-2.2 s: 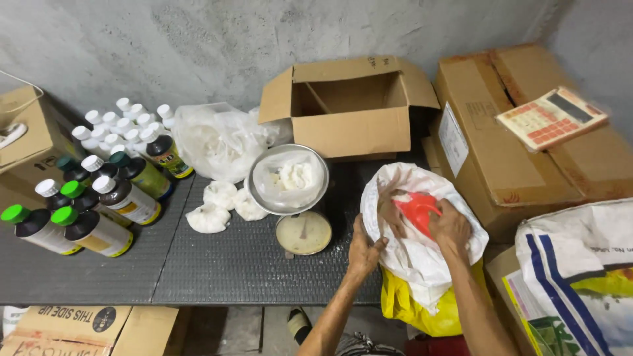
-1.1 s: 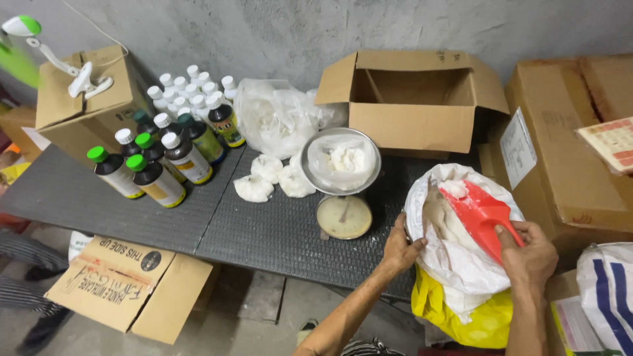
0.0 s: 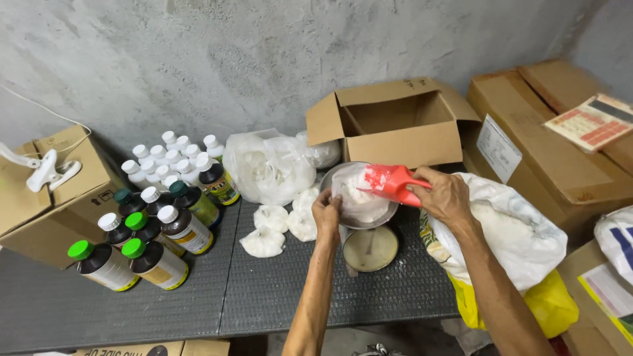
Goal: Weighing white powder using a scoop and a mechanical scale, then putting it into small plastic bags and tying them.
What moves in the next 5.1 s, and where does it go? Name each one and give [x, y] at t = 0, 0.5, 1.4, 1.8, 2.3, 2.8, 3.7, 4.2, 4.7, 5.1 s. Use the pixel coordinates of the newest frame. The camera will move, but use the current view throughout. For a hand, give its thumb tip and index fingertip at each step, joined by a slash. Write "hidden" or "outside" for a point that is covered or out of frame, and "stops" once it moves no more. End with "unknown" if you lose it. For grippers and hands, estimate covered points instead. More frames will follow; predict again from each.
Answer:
red plastic scoop: [392, 183] [433, 194] [403, 187] [388, 182] [397, 184] [502, 209] [491, 218] [503, 222] stops
small plastic bag of white powder: [358, 196] [361, 193] [356, 195] [355, 192] [362, 191] [358, 193] [379, 194] [379, 194] [379, 194] [365, 191]
left hand: [339, 196]/[339, 189] [343, 196]/[337, 187] [338, 197]/[331, 193] [341, 188]/[331, 165] [341, 176]/[334, 160] [407, 194]/[405, 178] [488, 198]/[492, 191] [489, 202]/[479, 195] [447, 227]/[437, 214] [343, 208]/[324, 197]
right hand: [407, 187]/[414, 178] [455, 203]/[466, 194] [419, 189]/[426, 180] [397, 183]/[404, 174] [412, 191]/[420, 186] [526, 215]/[537, 210] [504, 194]/[490, 193] outside/[605, 160] [463, 198]/[461, 190] [386, 178]/[392, 175]

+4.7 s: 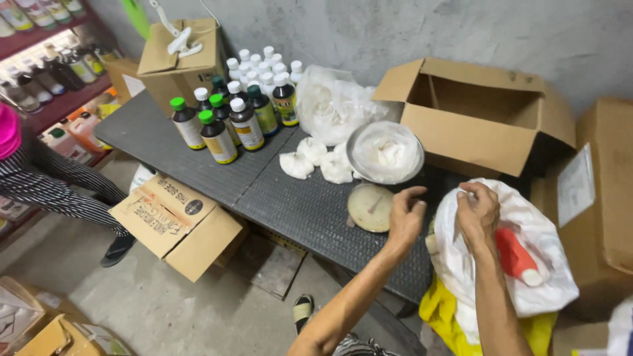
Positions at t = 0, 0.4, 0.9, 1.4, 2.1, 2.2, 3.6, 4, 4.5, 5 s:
small plastic bag of white powder: [386, 153] [375, 148] [380, 155] [369, 139] [378, 114] [380, 111] [379, 109] [375, 114] [388, 136] [385, 151]
left hand: [424, 204]/[423, 190] [344, 148]/[334, 133] [359, 128]/[360, 133] [380, 101]/[385, 99] [391, 88]/[390, 85] [388, 75]/[386, 72] [398, 11]/[400, 6] [387, 119]/[389, 68] [396, 152]/[399, 151] [393, 150]/[401, 150]
right hand: [461, 194]/[465, 187] [399, 146]/[409, 148] [413, 145]/[419, 145] [369, 124]/[382, 108] [409, 65]/[423, 53] [411, 75]/[433, 60] [377, 128]/[392, 97] [385, 38]/[389, 30] [395, 39]/[401, 33] [371, 95]/[370, 70]

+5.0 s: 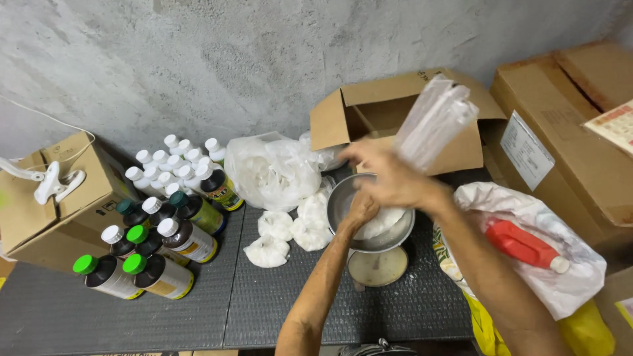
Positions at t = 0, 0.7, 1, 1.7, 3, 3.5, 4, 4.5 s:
small plastic bag of white powder: [384, 218] [380, 222] [376, 220] [376, 226] [359, 335] [335, 318] [339, 320] [317, 312]
left hand: [381, 201]/[387, 196] [397, 214]/[388, 197] [384, 203]/[388, 201] [385, 220]/[379, 203] [353, 323]/[348, 322] [329, 312]/[329, 308] [328, 316]/[326, 305] [315, 308]/[308, 300]
right hand: [356, 184]/[341, 157] [370, 184]/[369, 181] [399, 167]/[398, 166] [490, 211]/[488, 216] [356, 310]/[352, 309] [352, 297]/[356, 295] [339, 289]/[336, 293] [354, 280]/[353, 287]

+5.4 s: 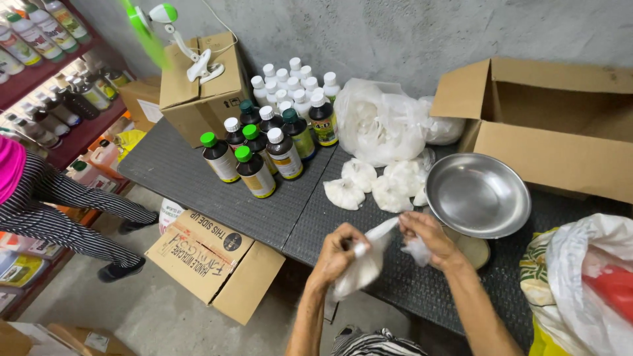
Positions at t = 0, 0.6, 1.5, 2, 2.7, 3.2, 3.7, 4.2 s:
small plastic bag of white powder: [360, 265] [360, 255] [367, 250] [361, 247] [360, 243] [363, 249] [364, 247] [371, 252]
left hand: [364, 249]/[366, 245] [355, 248]/[359, 249] [368, 259]/[370, 250] [363, 254]/[367, 254] [365, 254]/[370, 257] [368, 256]/[371, 259] [374, 266]/[372, 253] [363, 269]/[362, 267]
right hand: [402, 220]/[400, 226] [396, 214]/[392, 210] [374, 255]/[378, 249] [374, 251]/[375, 246] [369, 253]/[373, 252] [373, 262]/[377, 259] [374, 250]/[374, 251] [370, 272]/[374, 272]

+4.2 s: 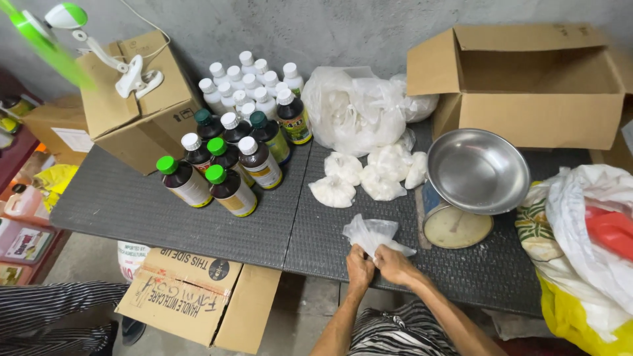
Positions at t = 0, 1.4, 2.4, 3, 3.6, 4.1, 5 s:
small plastic bag of white powder: [374, 240] [363, 175] stops
empty clear plastic bag: hidden hidden [338, 165] [334, 205] [362, 218] [418, 243] [448, 284]
left hand: [366, 256]/[364, 254] [344, 122]/[342, 104] [322, 170]/[324, 167] [306, 187]/[308, 189] [349, 212]/[349, 210] [383, 264]/[384, 252] [416, 260]/[424, 253]
right hand: [375, 258]/[379, 258] [359, 211]/[354, 205] [354, 159]/[350, 156] [351, 226]/[344, 223] [364, 218]/[361, 218] [457, 244]/[443, 239] [486, 295]/[481, 291]

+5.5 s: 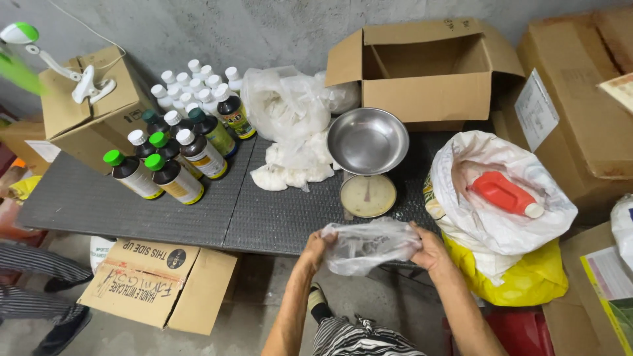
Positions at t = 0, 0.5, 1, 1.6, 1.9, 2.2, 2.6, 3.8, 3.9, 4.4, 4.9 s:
red plastic scoop: [503, 193] [503, 193] [503, 193] [503, 193] [503, 193] [503, 193] [503, 193] [486, 188] [484, 190] [487, 192] [480, 178]
empty clear plastic bag: [369, 246] [371, 246] [374, 241] [390, 234] [370, 179] [369, 124] [365, 120] [389, 119] stops
left hand: [336, 233]/[340, 233] [338, 223]/[340, 222] [331, 219]/[338, 219] [347, 243]/[358, 234] [322, 178]/[326, 153] [333, 135]/[330, 103] [341, 144]/[345, 112] [478, 172]/[454, 138] [470, 186]/[438, 153] [451, 192]/[439, 169] [446, 192]/[434, 167]
right hand: [411, 220]/[401, 223] [412, 235]/[404, 239] [417, 238]/[413, 229] [441, 216]/[438, 207] [416, 188]/[408, 176] [396, 142]/[410, 104] [397, 134]/[387, 104] [502, 192]/[506, 171] [502, 188]/[505, 176] [506, 181]/[504, 178] [493, 173]/[499, 166]

